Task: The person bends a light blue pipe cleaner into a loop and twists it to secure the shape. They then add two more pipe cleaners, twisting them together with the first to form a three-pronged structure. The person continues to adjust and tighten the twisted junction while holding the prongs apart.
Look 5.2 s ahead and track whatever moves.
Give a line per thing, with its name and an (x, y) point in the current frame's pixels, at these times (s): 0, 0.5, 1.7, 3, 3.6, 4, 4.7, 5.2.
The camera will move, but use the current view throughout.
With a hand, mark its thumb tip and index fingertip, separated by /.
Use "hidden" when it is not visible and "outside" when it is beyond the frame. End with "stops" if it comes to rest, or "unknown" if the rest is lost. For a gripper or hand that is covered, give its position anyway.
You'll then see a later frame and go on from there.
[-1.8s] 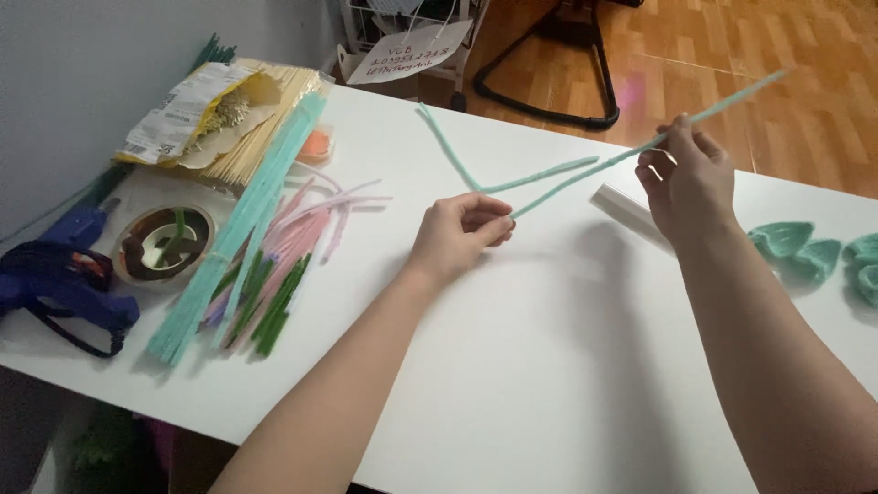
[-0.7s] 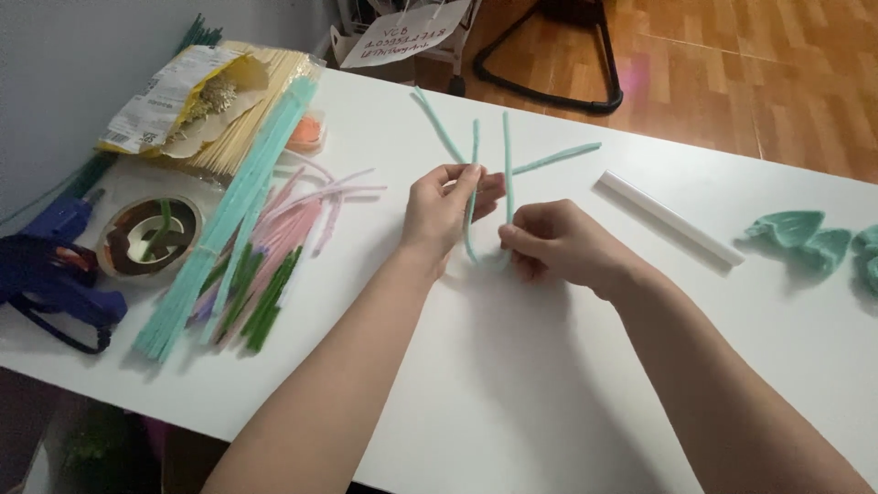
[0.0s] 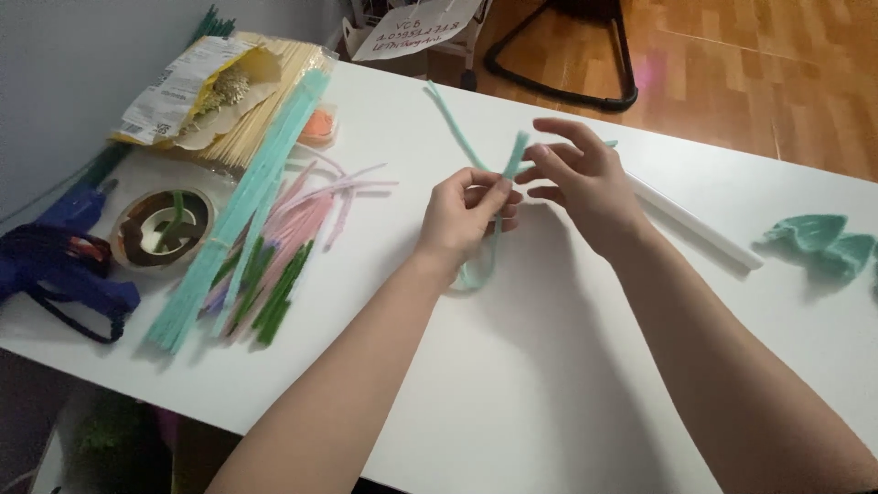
light blue pipe cleaner: (469, 287) (468, 304) (468, 308) (468, 309) (467, 296) (471, 278) (474, 262) (489, 242)
left hand: (512, 183)/(510, 185) (519, 179)/(521, 213) (520, 179)/(530, 199) (521, 184)/(530, 201) (533, 171)/(532, 183) (522, 194)/(523, 200) (518, 187)/(523, 189) (519, 187)/(511, 181)
right hand: (529, 146)/(534, 122) (514, 173)/(513, 160) (532, 169)/(521, 156) (506, 167)/(502, 178) (521, 156)/(517, 167) (535, 154)/(538, 161) (514, 171)/(513, 184) (519, 168)/(523, 179)

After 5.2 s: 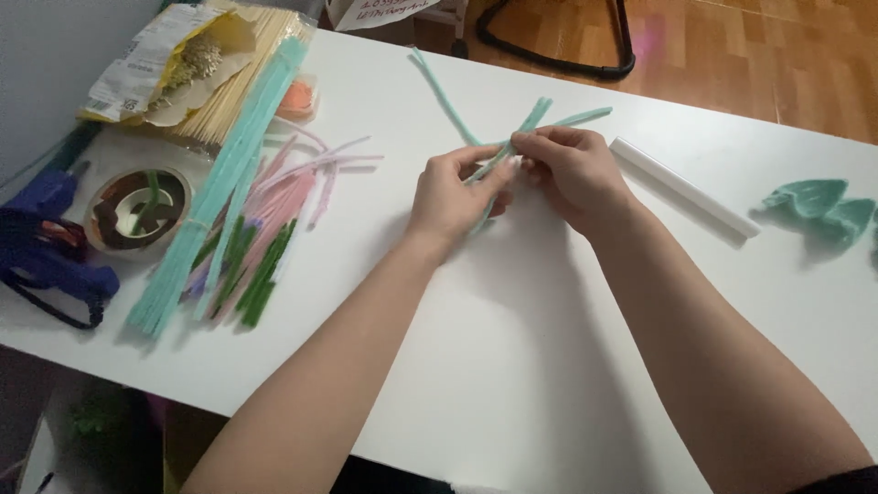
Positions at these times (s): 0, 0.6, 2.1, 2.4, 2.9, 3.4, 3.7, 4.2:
light blue pipe cleaner: (480, 220) (496, 160) (492, 162) (487, 164) (489, 159) (492, 163) (494, 164) (502, 154)
left hand: (510, 160)/(502, 154) (498, 174)/(491, 160) (486, 179)/(480, 169) (484, 178)/(482, 167) (484, 177)/(480, 165) (503, 169)/(492, 147) (504, 160)/(500, 147) (494, 169)/(489, 161)
right hand: (510, 140)/(515, 152) (516, 134)/(518, 144) (512, 136)/(515, 154) (496, 142)/(501, 169) (512, 131)/(512, 152) (514, 132)/(511, 153) (520, 132)/(514, 151) (528, 128)/(523, 145)

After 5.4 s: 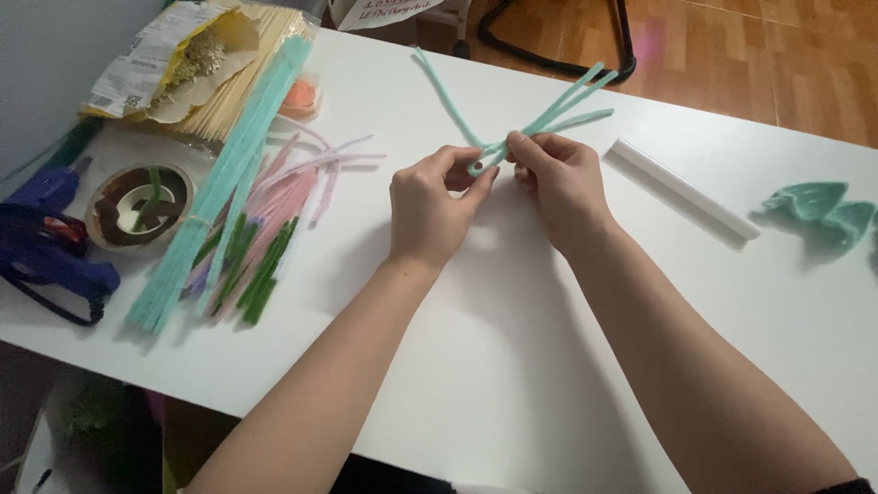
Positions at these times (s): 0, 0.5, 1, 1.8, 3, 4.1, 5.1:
light blue pipe cleaner: (494, 155) (496, 153) (496, 152) (494, 151) (495, 148) (499, 152) (582, 232)
left hand: (491, 172)/(479, 157) (490, 168)/(481, 161) (484, 170)/(473, 164) (482, 163)/(475, 162) (476, 164)/(475, 169) (490, 161)/(494, 167) (479, 150)/(480, 152)
right hand: (510, 136)/(507, 152) (513, 138)/(509, 151) (516, 135)/(511, 151) (519, 136)/(514, 153) (525, 130)/(519, 148) (513, 140)/(508, 159) (626, 241)/(643, 234)

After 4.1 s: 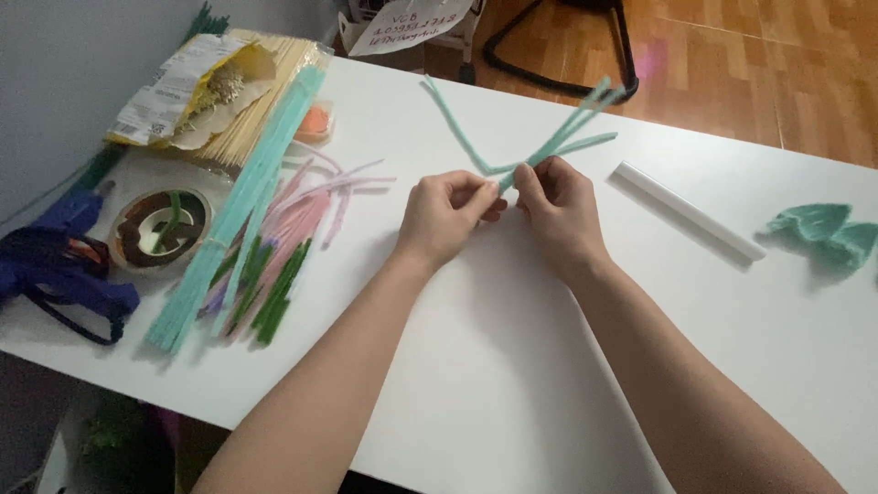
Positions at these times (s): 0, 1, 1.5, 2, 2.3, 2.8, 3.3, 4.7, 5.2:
light blue pipe cleaner: (508, 180) (589, 255) (570, 237) (639, 237) (639, 237) (639, 237) (639, 237) (575, 233) (560, 252)
light blue pipe cleaner: (487, 170) (497, 176) (434, 146) (415, 144) (455, 166) (490, 158) (439, 110) (458, 156) (463, 162)
left hand: (498, 188)/(502, 194) (487, 175)/(488, 177) (439, 138)/(432, 130) (416, 124)/(412, 111) (466, 136)/(464, 120) (493, 131)/(492, 119) (420, 85)/(427, 80) (455, 134)/(454, 120) (471, 140)/(468, 133)
right hand: (521, 168)/(515, 185) (633, 266)/(649, 258) (584, 244)/(613, 241) (519, 218)/(534, 170) (448, 184)/(481, 96) (473, 174)/(476, 141) (580, 198)/(599, 153) (612, 257)/(643, 275) (603, 279)/(638, 295)

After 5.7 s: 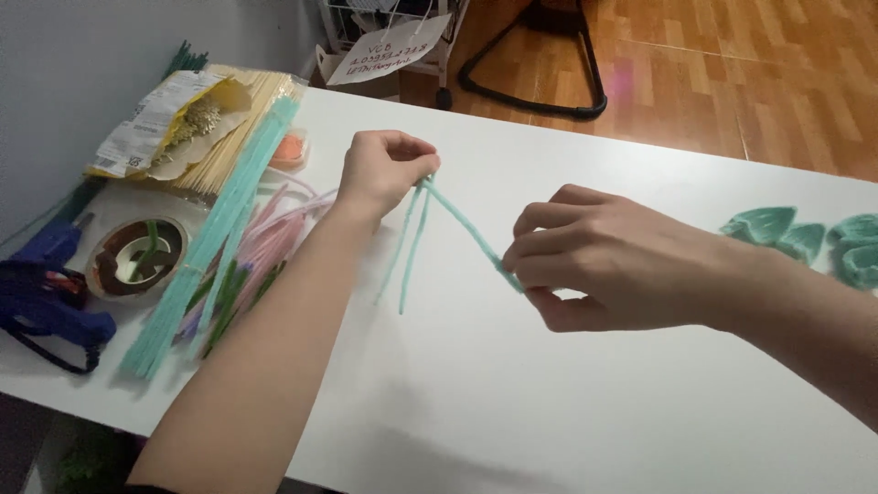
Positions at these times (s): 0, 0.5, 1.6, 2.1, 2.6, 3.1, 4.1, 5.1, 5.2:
light blue pipe cleaner: (497, 262) (493, 264) (485, 199) (501, 188) (501, 184) (498, 180) (480, 178) (484, 174) (481, 169)
light blue pipe cleaner: (424, 185) (415, 191) (476, 206) (472, 194) (471, 188) (470, 182) (463, 178) (302, 178) (473, 171)
left hand: (436, 164)/(435, 158) (424, 169)/(427, 164) (473, 214)/(487, 212) (470, 189)/(459, 214) (485, 189)/(483, 188) (454, 177)/(457, 188) (449, 179)/(448, 191) (462, 172)/(462, 177) (459, 174)/(461, 174)
right hand: (529, 285)/(540, 290) (527, 289)/(540, 293) (503, 220)/(501, 219) (497, 214)/(507, 182) (498, 202)/(489, 191) (494, 191)/(492, 193) (484, 185)/(485, 184) (494, 177)/(499, 207) (492, 173)/(499, 204)

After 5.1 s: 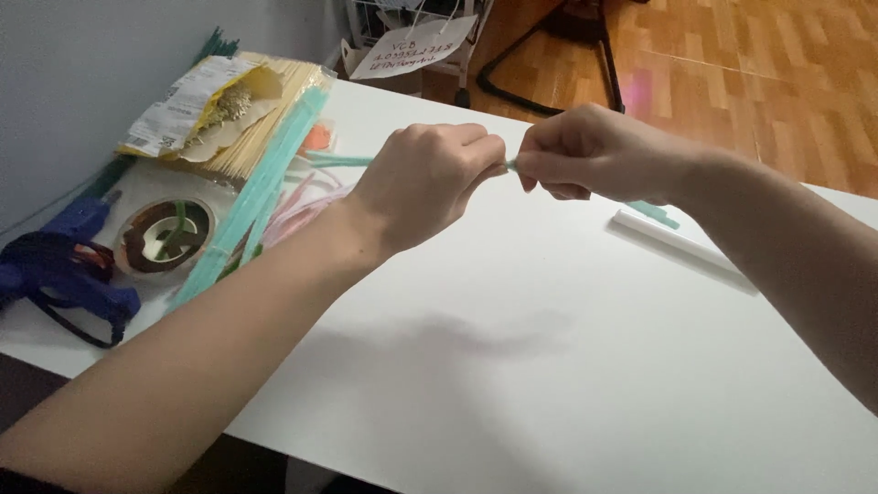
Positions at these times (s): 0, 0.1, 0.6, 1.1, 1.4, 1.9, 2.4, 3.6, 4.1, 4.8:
light blue pipe cleaner: (516, 165) (513, 160) (665, 198) (534, 142) (564, 132) (570, 125) (579, 132) (563, 138) (559, 139) (564, 145)
light blue pipe cleaner: (336, 161) (505, 161) (336, 170) (480, 157) (496, 162) (488, 163) (487, 173) (465, 180) (464, 228) hidden
left hand: (494, 161)/(494, 166) (491, 163)/(493, 163) (499, 176)/(489, 184) (473, 162)/(468, 183) (491, 159)/(491, 188) (479, 161)/(483, 190) (492, 171)/(494, 198) (498, 177)/(502, 200) (502, 195)/(517, 210) (481, 166)/(466, 199)
right hand: (526, 168)/(529, 199) (524, 164)/(529, 195) (518, 183)/(528, 216) (572, 101)/(581, 104) (521, 142)/(515, 153) (497, 165)/(493, 161) (501, 191)/(491, 141) (501, 171)/(510, 188) (498, 181)/(504, 191) (501, 175)/(509, 183)

